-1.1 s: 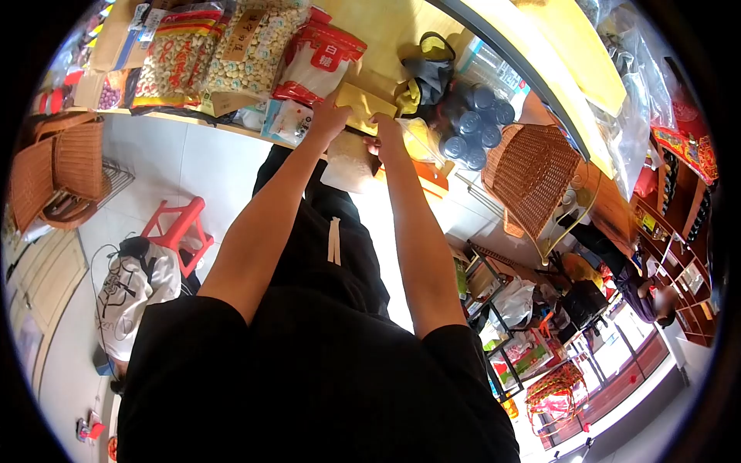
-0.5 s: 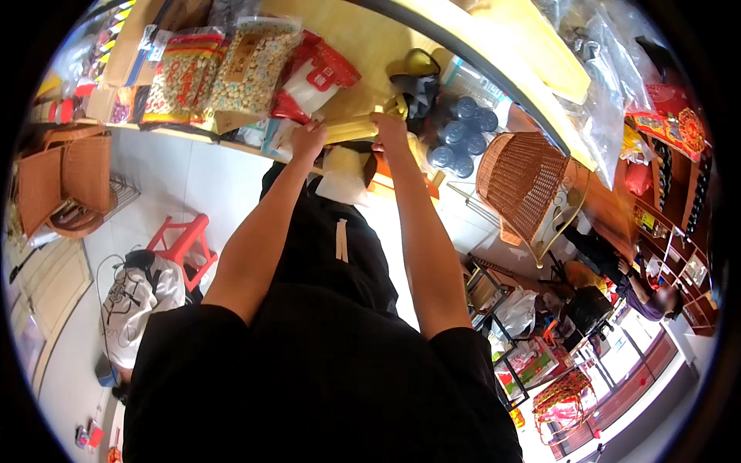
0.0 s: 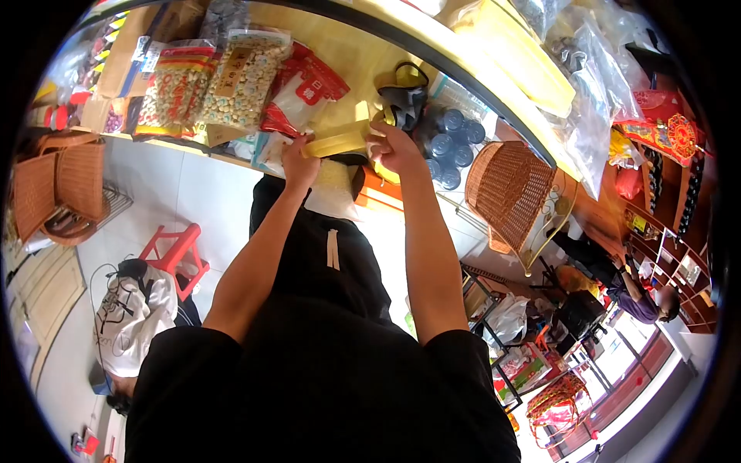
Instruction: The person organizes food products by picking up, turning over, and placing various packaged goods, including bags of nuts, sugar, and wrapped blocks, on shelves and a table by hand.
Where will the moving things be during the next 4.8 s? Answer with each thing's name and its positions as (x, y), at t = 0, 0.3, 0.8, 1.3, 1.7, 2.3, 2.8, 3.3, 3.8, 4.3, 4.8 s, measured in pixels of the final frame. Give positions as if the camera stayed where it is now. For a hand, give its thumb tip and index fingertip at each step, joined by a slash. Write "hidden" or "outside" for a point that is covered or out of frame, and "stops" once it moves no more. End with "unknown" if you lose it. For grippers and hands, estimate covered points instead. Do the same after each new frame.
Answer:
yellow block in clear plastic wrap: (337, 141) (346, 145) (382, 216) (423, 273) (437, 318) (427, 359) (417, 353) (415, 358) (403, 352) (394, 346) (384, 313)
left hand: (316, 152)/(313, 138) (325, 162)/(314, 130) (354, 236)/(339, 199) (392, 287)/(377, 252) (416, 324)/(418, 287) (447, 336)/(463, 322) (425, 342)/(456, 318) (430, 338)/(456, 313) (433, 313)/(442, 289) (416, 287)/(422, 274) (387, 259)/(385, 224)
right hand: (374, 125)/(377, 130) (374, 159)/(376, 143) (412, 244)/(425, 209) (450, 288)/(475, 238) (471, 311)/(496, 285) (453, 338)/(464, 320) (450, 321)/(451, 307) (436, 338)/(454, 319) (417, 336)/(441, 310) (407, 335)/(429, 309) (411, 295)/(420, 276)

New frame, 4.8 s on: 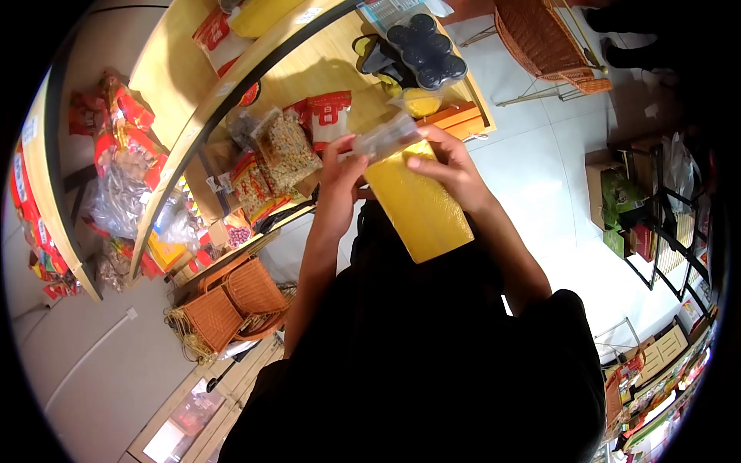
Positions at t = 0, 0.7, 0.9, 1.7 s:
yellow block in clear plastic wrap: (418, 200) (356, 123) (316, 110) (273, 78)
left hand: (363, 154)/(358, 137) (315, 137)/(316, 117) (286, 123)/(283, 102) (210, 103)/(210, 79)
right hand: (409, 164)/(405, 144) (412, 106)/(421, 99) (375, 96)/(376, 59) (341, 14)/outside

